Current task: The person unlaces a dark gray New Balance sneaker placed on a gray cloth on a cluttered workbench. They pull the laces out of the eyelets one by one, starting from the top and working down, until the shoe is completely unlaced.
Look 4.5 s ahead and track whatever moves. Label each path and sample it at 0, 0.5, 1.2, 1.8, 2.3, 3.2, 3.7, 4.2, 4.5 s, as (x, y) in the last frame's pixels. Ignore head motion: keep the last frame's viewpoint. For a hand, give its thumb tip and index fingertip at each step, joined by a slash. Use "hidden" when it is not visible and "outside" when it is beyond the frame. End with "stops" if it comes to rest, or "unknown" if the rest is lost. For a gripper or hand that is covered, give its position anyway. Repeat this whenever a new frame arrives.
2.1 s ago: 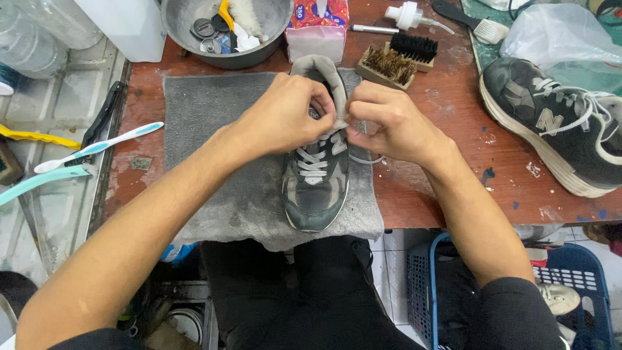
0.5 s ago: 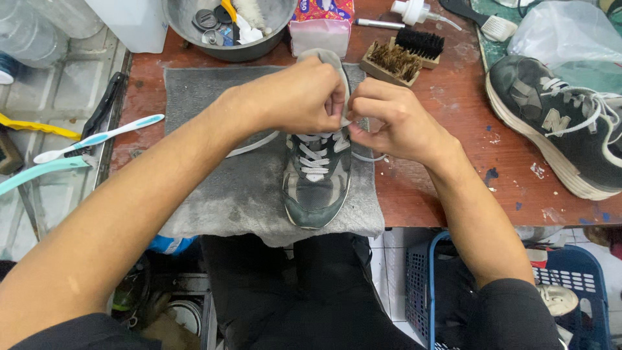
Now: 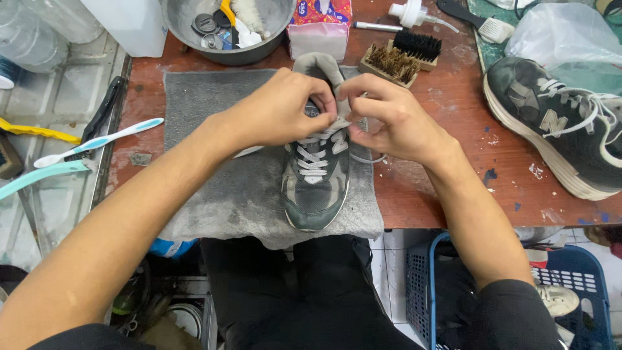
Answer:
dark gray New Balance sneaker: (315, 154) (312, 153) (291, 114) (286, 117) (279, 120) (285, 126) (288, 126) (294, 125) (295, 123)
light gray shoelace: (315, 149) (312, 153) (279, 102) (278, 103) (271, 104) (273, 104) (262, 105) (280, 93) (284, 94)
left hand: (333, 121)/(329, 121) (334, 145)/(332, 118) (291, 142)/(274, 153) (286, 145)/(294, 148) (284, 146)/(294, 150) (295, 157)/(289, 152) (238, 139)/(225, 134) (290, 140)/(291, 134) (288, 140)/(289, 140)
right hand: (348, 121)/(357, 119) (336, 128)/(358, 129) (294, 152)/(310, 152) (305, 137)/(297, 134) (287, 132)/(295, 140) (296, 126)/(294, 127) (297, 126)/(293, 129) (291, 134)/(283, 121) (293, 136)/(290, 129)

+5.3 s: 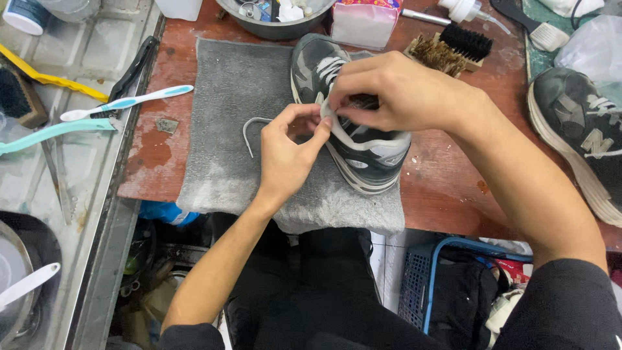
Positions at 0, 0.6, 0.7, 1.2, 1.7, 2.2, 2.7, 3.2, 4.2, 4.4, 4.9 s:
light gray shoelace: (332, 74) (334, 77) (333, 73) (332, 71) (336, 74) (340, 78) (337, 78) (337, 78) (336, 76) (344, 83) (347, 86)
left hand: (330, 120)/(327, 113) (330, 120)/(326, 114) (331, 119)/(326, 115) (325, 121)/(319, 120) (332, 119)/(325, 115) (332, 120)/(322, 115) (328, 121)/(320, 117) (328, 120)/(318, 118) (325, 122)/(317, 121) (322, 124)/(315, 121) (323, 124)/(310, 93)
right hand: (342, 109)/(334, 112) (343, 99)/(345, 98) (340, 111)/(335, 105) (335, 114)/(339, 112) (343, 104)/(342, 101) (345, 104)/(353, 107) (339, 95)/(341, 96) (345, 84)/(343, 84) (332, 109)/(346, 101) (372, 47)/(380, 59) (363, 122)/(366, 73)

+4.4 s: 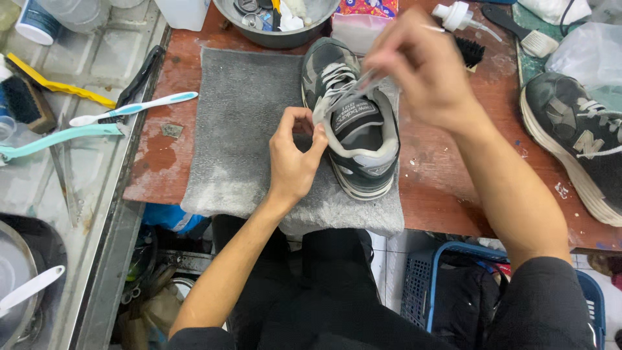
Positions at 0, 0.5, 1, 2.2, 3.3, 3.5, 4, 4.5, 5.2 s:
dark gray New Balance sneaker: (350, 117) (350, 116) (351, 105) (348, 145) stops
light gray shoelace: (342, 87) (345, 91) (339, 95) (349, 130) (353, 134) (356, 134) (352, 132) stops
left hand: (321, 127)/(315, 124) (322, 127)/(310, 98) (342, 140)/(346, 117) (321, 115)/(321, 109) (344, 133)/(343, 120) (342, 132)/(341, 120) (339, 132)/(338, 121) (337, 131)/(333, 122) (324, 119)/(325, 111)
right hand: (367, 53)/(376, 64) (360, 124)/(363, 78) (394, 114)/(356, 85) (362, 134)/(368, 102) (377, 144)/(390, 138) (381, 131)/(397, 142) (397, 124)/(400, 106) (435, 87)/(430, 95) (351, 146)/(358, 98)

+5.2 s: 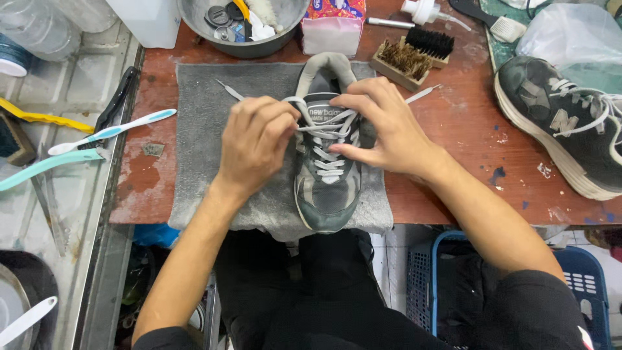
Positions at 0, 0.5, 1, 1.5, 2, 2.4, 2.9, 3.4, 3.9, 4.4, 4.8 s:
light gray shoelace: (325, 134) (312, 137) (316, 136) (314, 133) (325, 144) (327, 141) (338, 135) (339, 135) (340, 135) (324, 145) (311, 152)
left hand: (298, 124)/(298, 116) (228, 149)/(237, 143) (226, 143)/(202, 137) (184, 107)/(177, 65) (311, 133)/(315, 131) (323, 146)/(318, 134) (321, 145)/(314, 135) (321, 145)/(314, 139) (321, 144)/(317, 141) (310, 157)/(290, 151) (211, 207)/(196, 212)
right hand: (329, 148)/(330, 100) (326, 150)/(332, 106) (330, 150)/(338, 103) (343, 118)/(348, 106) (335, 136)/(336, 131) (336, 142)/(341, 134) (447, 103)/(450, 135) (486, 41)/(504, 96) (451, 38)/(465, 51) (325, 156)/(353, 124) (320, 154)/(346, 125)

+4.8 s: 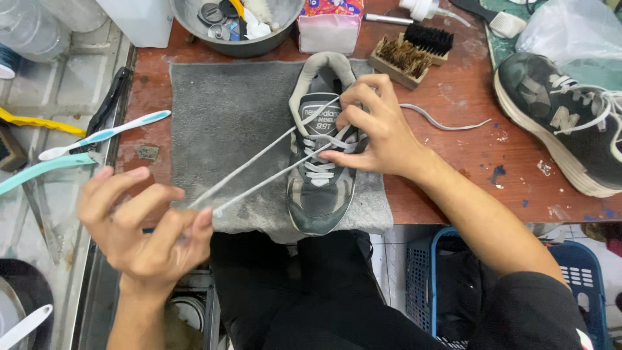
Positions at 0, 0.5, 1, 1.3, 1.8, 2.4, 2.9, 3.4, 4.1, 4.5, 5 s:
light gray shoelace: (309, 156) (317, 150) (326, 156) (324, 145) (323, 147) (319, 148) (321, 148) (323, 154) (324, 148) (305, 150) (326, 148)
left hand: (206, 215)/(191, 219) (192, 186)/(180, 208) (320, 157)/(320, 135) (307, 151)/(302, 135) (320, 152)/(307, 138) (312, 147)/(296, 143) (298, 145)/(309, 139) (314, 156)/(305, 145) (320, 159)/(299, 142) (249, 182)/(188, 210) (250, 209)/(178, 265)
right hand: (318, 156)/(343, 126) (326, 148)/(341, 127) (343, 124)/(334, 118) (343, 136)/(352, 111) (334, 148)/(336, 138) (330, 144)/(335, 138) (328, 143)/(338, 136) (321, 154)/(337, 142) (327, 153)/(340, 136) (328, 145)/(339, 133) (331, 148)/(342, 139)

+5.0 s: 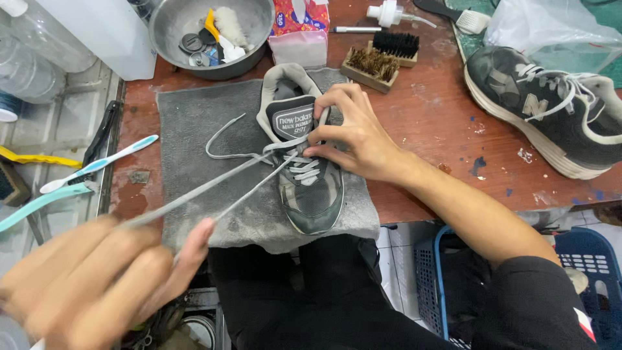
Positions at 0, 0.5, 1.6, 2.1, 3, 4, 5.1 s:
light gray shoelace: (290, 156) (299, 160) (316, 150) (301, 161) (304, 164) hidden (320, 163)
left hand: (216, 217)/(151, 274) (305, 187)/(292, 126) (305, 185)/(289, 128) (299, 171)/(284, 138) (291, 174)/(284, 167) unknown
right hand: (304, 155)/(313, 146) (301, 151)/(314, 140) (509, 51)/(500, 98) (308, 156)/(311, 137) (306, 171)/(307, 151) (303, 160)/(308, 158) (517, 56)/(509, 76)

